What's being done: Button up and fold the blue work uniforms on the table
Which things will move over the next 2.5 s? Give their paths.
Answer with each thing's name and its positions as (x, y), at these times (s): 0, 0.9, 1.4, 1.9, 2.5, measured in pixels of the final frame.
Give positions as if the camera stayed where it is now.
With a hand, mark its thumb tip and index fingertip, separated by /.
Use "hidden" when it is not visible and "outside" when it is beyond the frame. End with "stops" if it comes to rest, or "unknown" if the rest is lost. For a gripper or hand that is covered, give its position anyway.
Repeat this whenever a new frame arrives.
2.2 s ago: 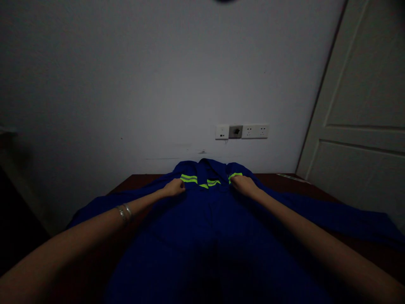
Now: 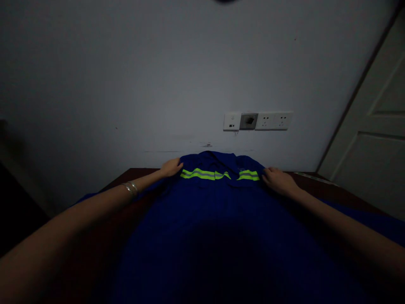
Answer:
blue work jacket with reflective stripes: (216, 220) (220, 225) (220, 227) (221, 232) (222, 234)
left hand: (183, 165)/(180, 166) (162, 195)/(160, 197) (159, 192)/(158, 200) (158, 195)/(156, 202) (152, 201)/(151, 205)

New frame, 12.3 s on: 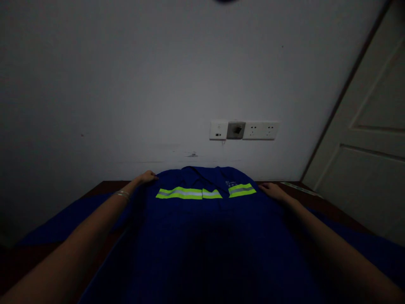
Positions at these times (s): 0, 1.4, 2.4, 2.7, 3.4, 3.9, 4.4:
blue work jacket with reflective stripes: (204, 245) (202, 241) (194, 236) (195, 235) (196, 236) (199, 239) (202, 245)
left hand: (163, 178)/(158, 182) (274, 203)/(268, 196) (279, 215)/(284, 209) (280, 218)/(283, 216) (280, 217)/(282, 215) (264, 210)/(272, 207) (157, 208)/(153, 213)
right hand: (259, 186)/(259, 190) (364, 237)/(359, 236) (371, 207)/(369, 209) outside/(402, 185) (403, 188)/outside (309, 203)/(306, 203) (289, 224)/(294, 232)

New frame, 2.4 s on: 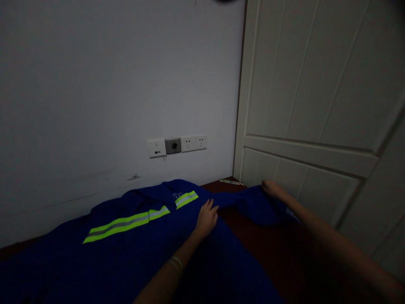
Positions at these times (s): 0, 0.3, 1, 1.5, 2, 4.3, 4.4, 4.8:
blue work jacket with reflective stripes: (155, 269) (155, 268) (156, 268) (160, 270) (162, 275) (167, 270) (163, 281) (159, 284)
left hand: (215, 214)/(218, 207) (216, 216)/(219, 213) (216, 215)/(218, 212) (203, 214)/(209, 209) (76, 267)/(71, 277) unknown
right hand: (262, 187)/(263, 187) (272, 172)/(270, 169) (266, 172)/(276, 177) (230, 197)/(230, 197) (218, 220)/(225, 224) (275, 293)/(269, 283) unknown

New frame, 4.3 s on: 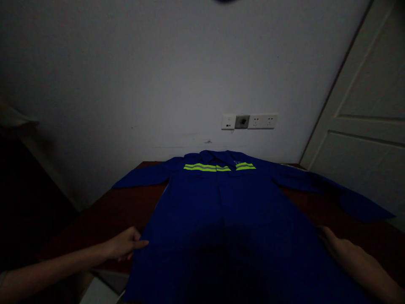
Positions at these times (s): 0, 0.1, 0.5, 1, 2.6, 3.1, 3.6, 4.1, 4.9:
blue work jacket with reflective stripes: (220, 206) (221, 206) (218, 206) (218, 206) (214, 202) (214, 200) (214, 200) (214, 201) (218, 205)
left hand: (152, 241)/(133, 253) (151, 244)/(132, 254) (145, 248)/(131, 256) (179, 169)/(176, 174) (204, 141)/(205, 143) (208, 140)/(207, 142) (218, 140)/(218, 143) (217, 134)/(214, 136) (176, 163)/(178, 162)

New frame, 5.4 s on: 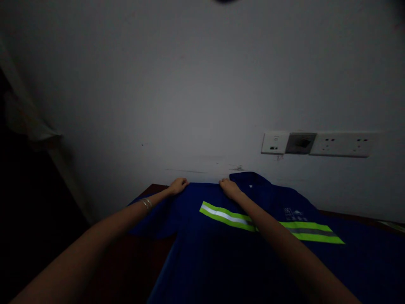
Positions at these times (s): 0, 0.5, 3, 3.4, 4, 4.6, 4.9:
blue work jacket with reflective stripes: (259, 273) (259, 281) (257, 272) (257, 277) (256, 281) (258, 282) (262, 287)
left hand: (189, 183)/(187, 186) (181, 192)/(179, 191) (121, 220)/(119, 218) unknown
right hand: (224, 186)/(220, 186) (191, 212)/(194, 204) (177, 247)/(172, 241) (171, 240)/(171, 227) (155, 207)/(159, 191) (175, 214)/(172, 211) (179, 221)/(177, 216)

